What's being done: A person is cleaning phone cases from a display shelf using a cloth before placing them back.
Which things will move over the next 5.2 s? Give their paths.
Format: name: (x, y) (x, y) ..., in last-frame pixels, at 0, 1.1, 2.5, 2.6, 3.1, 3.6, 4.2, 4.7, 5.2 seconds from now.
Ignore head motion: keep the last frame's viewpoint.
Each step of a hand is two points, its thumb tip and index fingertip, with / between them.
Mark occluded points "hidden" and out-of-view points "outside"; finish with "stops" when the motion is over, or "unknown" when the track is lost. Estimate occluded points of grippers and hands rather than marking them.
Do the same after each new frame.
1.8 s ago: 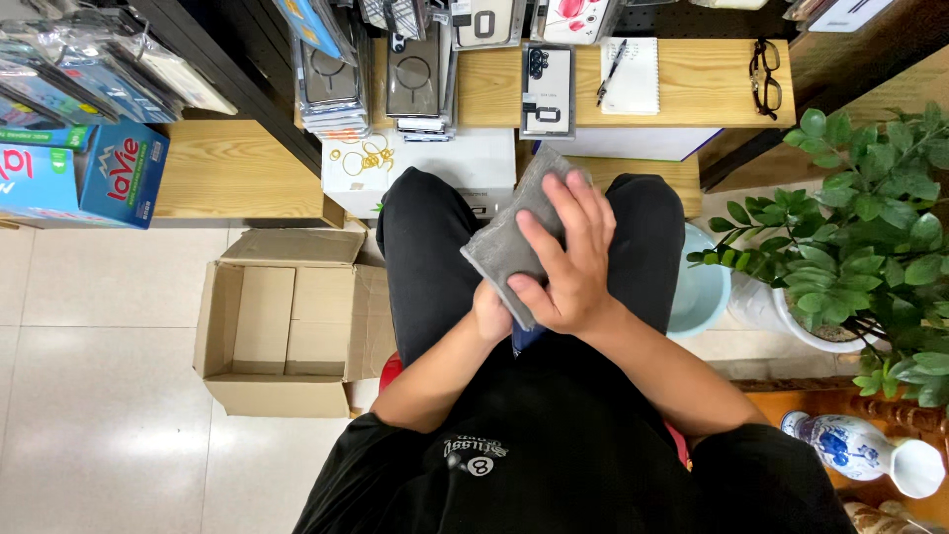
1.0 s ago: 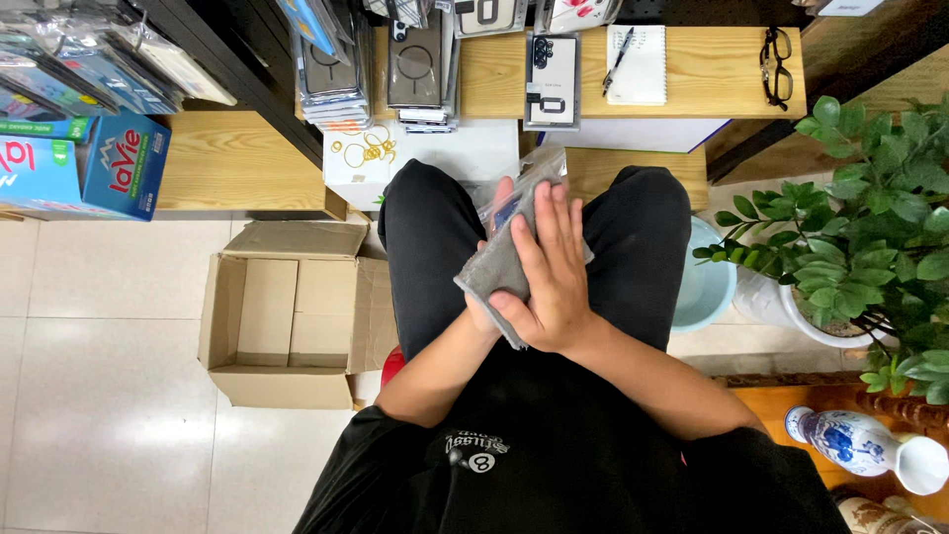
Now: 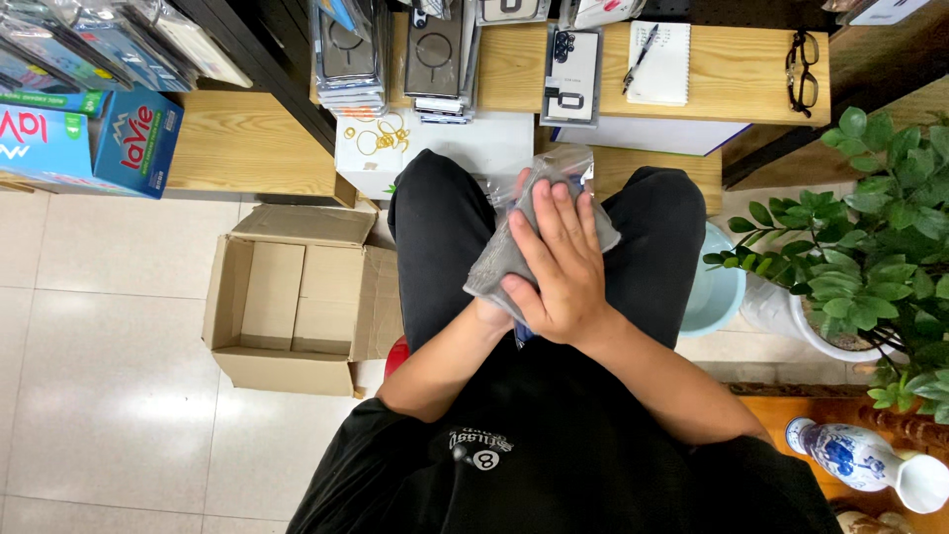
blue phone case in clear plastic bag: (537, 245) (535, 266) (538, 268) (535, 264) (519, 249) (520, 257) (506, 251) (520, 259) (530, 241)
grey cleaning cloth: (534, 249) (560, 226) (552, 274) (546, 278) (535, 264) (546, 279) (538, 297) (540, 270) (557, 250)
left hand: (511, 223)/(524, 169) (494, 255)/(521, 197) (481, 270)/(533, 184) (460, 253)/(524, 175) (449, 230)/(509, 178) (494, 259)/(515, 204) (493, 247)/(513, 206) (498, 238)/(523, 189) (471, 211)/(535, 162)
right hand: (500, 281)/(511, 216) (543, 259)/(530, 210) (528, 314)/(492, 293) (521, 319)/(487, 301) (520, 286)/(535, 233) (541, 294)/(555, 247) (547, 306)/(550, 267) (549, 276)/(553, 236) (523, 266)/(523, 223)

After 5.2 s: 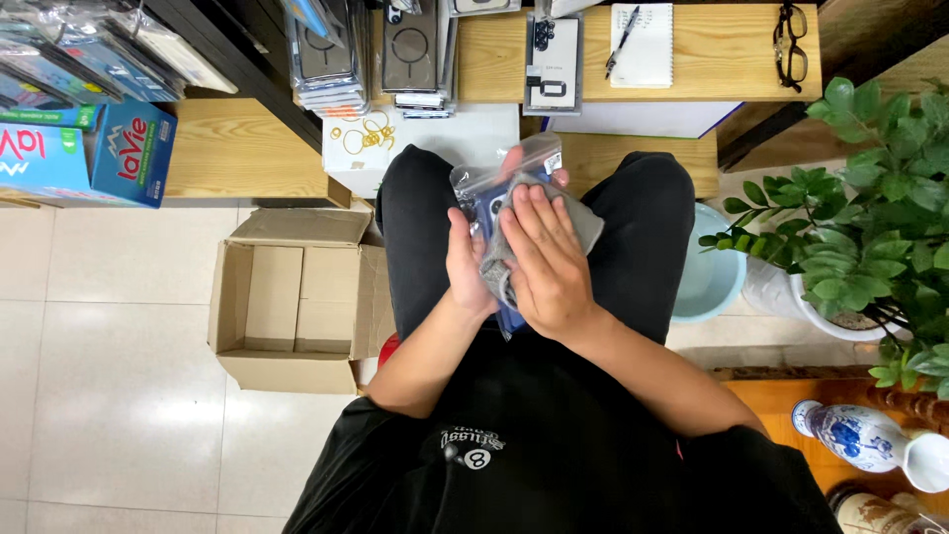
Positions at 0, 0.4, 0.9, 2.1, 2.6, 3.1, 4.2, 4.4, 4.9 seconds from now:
blue phone case in clear plastic bag: (512, 233) (510, 224) (496, 200) (456, 198) (465, 174) (465, 199) (498, 210) (532, 232) (523, 273)
grey cleaning cloth: (537, 240) (524, 248) (512, 279) (509, 251) (563, 210) (565, 217) (609, 270) (623, 246) (549, 258)
left hand: (450, 206)/(513, 153) (455, 201)/(496, 143) (436, 190)/(484, 121) (432, 200)/(468, 129) (503, 220)/(497, 166) (519, 226)/(500, 174) (515, 232)/(503, 231) (535, 259)/(524, 216) (529, 277)/(540, 262)
right hand: (505, 258)/(501, 215) (484, 280)/(479, 233) (475, 314)/(458, 271) (505, 256)/(512, 201) (574, 216)/(593, 167) (573, 223)/(595, 177) (649, 279)/(648, 248) (646, 278)/(647, 242) (537, 282)/(516, 259)

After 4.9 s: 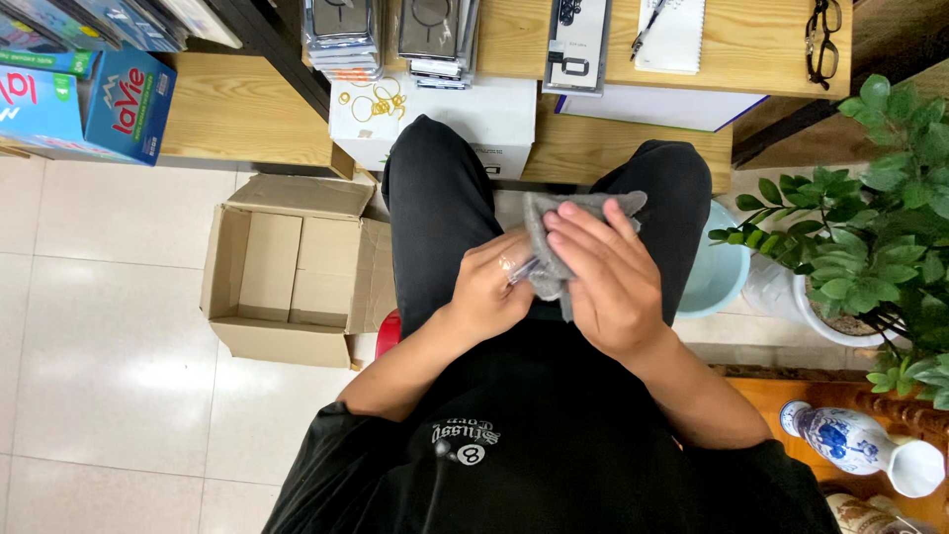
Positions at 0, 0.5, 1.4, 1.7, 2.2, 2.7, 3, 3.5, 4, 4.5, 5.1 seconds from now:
blue phone case in clear plastic bag: (537, 260) (528, 259) (545, 255) (559, 229) (546, 244) (561, 231) (504, 217) (509, 220) (490, 200) (519, 221) (520, 199)
grey cleaning cloth: (571, 245) (569, 250) (575, 236) (544, 267) (603, 214) (527, 261) (603, 267) (555, 226) (555, 270) (557, 239) (542, 228)
left hand: (542, 263)/(555, 249) (541, 261)/(560, 249) (547, 251)/(562, 225) (548, 268)/(549, 249) (549, 246)/(554, 217) (542, 247)/(534, 220) (507, 200)/(499, 191) (516, 203)/(503, 207) (483, 165)/(472, 172) (479, 180)/(514, 162) (473, 180)/(524, 147)
right hand: (557, 269)/(537, 244) (573, 259)/(550, 236) (591, 252)/(586, 221) (520, 309)/(502, 290) (611, 241)/(601, 208) (506, 310)/(479, 295) (642, 266)/(631, 232) (564, 239)/(558, 207) (564, 275)/(559, 247) (577, 238)/(569, 208) (501, 273)/(479, 260)

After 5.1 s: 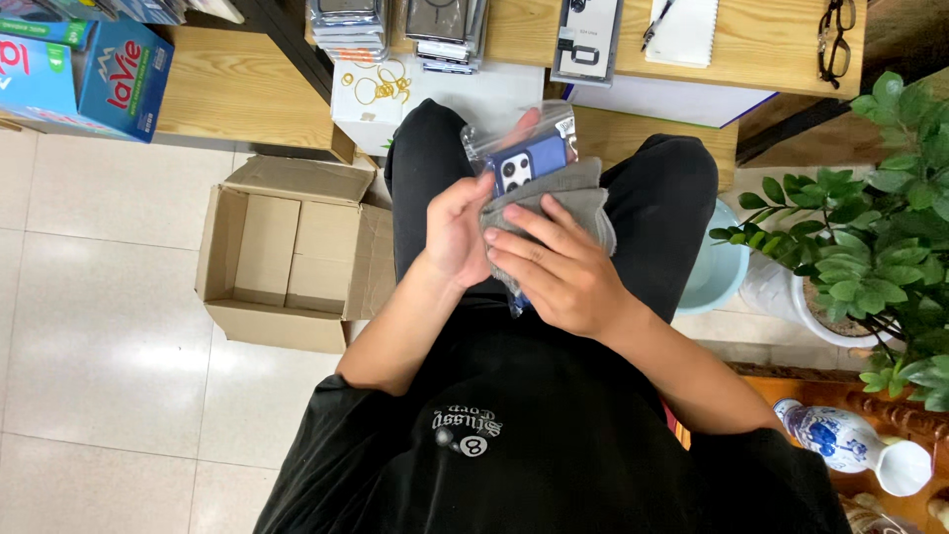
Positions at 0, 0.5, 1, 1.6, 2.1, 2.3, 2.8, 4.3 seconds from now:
blue phone case in clear plastic bag: (529, 190) (504, 167) (486, 162) (532, 159) (523, 170) (552, 168) (565, 215) (549, 177)
grey cleaning cloth: (552, 220) (550, 256) (574, 257) (579, 235) (650, 226) (562, 231) (576, 216) (556, 236)
left hand: (483, 169)/(535, 137) (462, 129)/(498, 85) (418, 116)/(480, 88) (494, 164)/(479, 125) (460, 156)/(537, 123) (494, 164)/(563, 142) (515, 205)/(576, 204) (487, 158)/(572, 156)
right hand: (508, 263)/(487, 250) (523, 295)/(506, 290) (599, 224)/(587, 205) (557, 242)/(580, 212) (691, 221)/(683, 185) (560, 290)/(554, 228) (519, 280)/(527, 196) (494, 290)/(498, 232)

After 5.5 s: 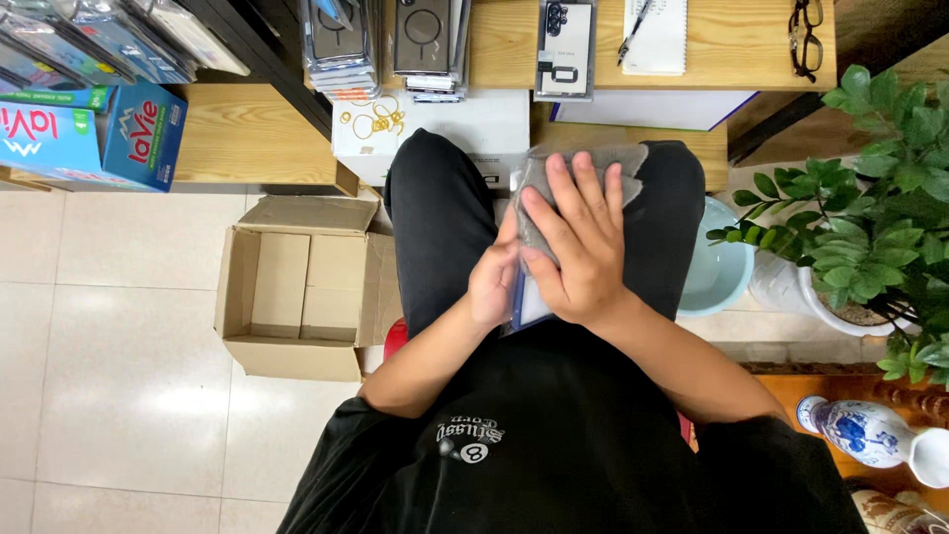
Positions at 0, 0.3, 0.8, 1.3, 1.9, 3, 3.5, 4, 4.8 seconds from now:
blue phone case in clear plastic bag: (541, 249) (541, 261) (544, 267) (536, 261) (527, 237) (523, 199) (534, 256) (493, 194) (528, 206)
grey cleaning cloth: (575, 200) (574, 209) (591, 207) (567, 193) (556, 201) (533, 244) (569, 182) (531, 225) (538, 201)
left hand: (517, 242)/(521, 185) (505, 231)/(536, 190) (520, 263)/(545, 207) (522, 260)/(519, 180) (505, 211)/(518, 160) (451, 175)/(503, 136) (519, 254)/(519, 192) (459, 164)/(456, 108) (461, 188)/(504, 137)
right hand: (522, 248)/(528, 191) (518, 257)/(517, 202) (522, 250)/(517, 196) (559, 218)/(567, 158) (538, 223)/(558, 168) (492, 286)/(480, 245) (519, 203)/(518, 141) (517, 251)/(525, 201) (499, 225)/(502, 165)

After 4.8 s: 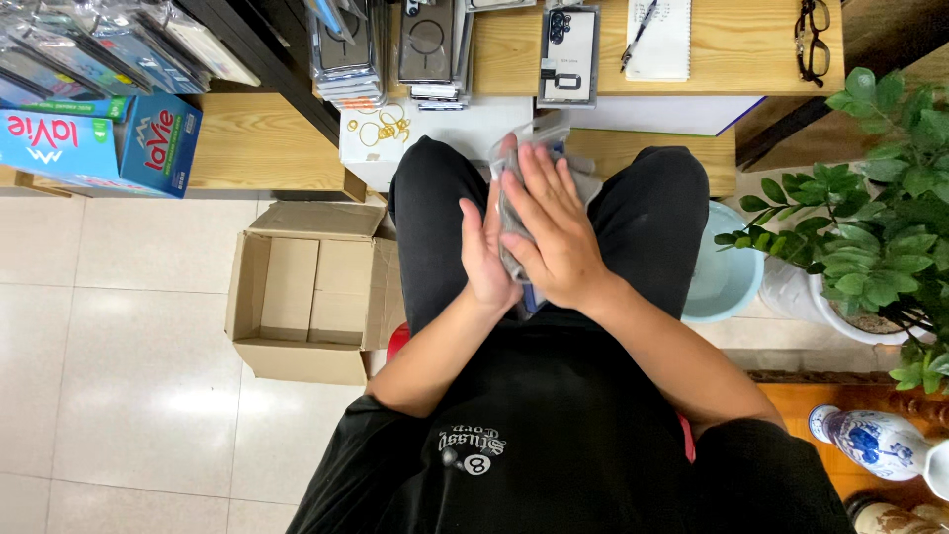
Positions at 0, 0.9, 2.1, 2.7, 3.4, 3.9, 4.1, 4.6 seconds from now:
blue phone case in clear plastic bag: (531, 215) (514, 205) (539, 227) (515, 185) (510, 169) (533, 100) (545, 124) (484, 128)
grey cleaning cloth: (540, 211) (538, 259) (555, 180) (538, 261) (593, 258) (586, 257) stops
left hand: (465, 197)/(508, 148) (482, 175)/(490, 131) (497, 210)/(536, 192) (481, 175)/(526, 161) (466, 154)/(506, 149) (483, 158)/(499, 112) (490, 173)/(511, 129) (448, 115)/(474, 118)
right hand: (501, 234)/(504, 175) (523, 294)/(505, 265) (557, 220)/(560, 150) (499, 306)/(474, 284) (608, 217)/(596, 206) (604, 218)/(590, 208) (599, 219)/(585, 208) (592, 216)/(581, 207)

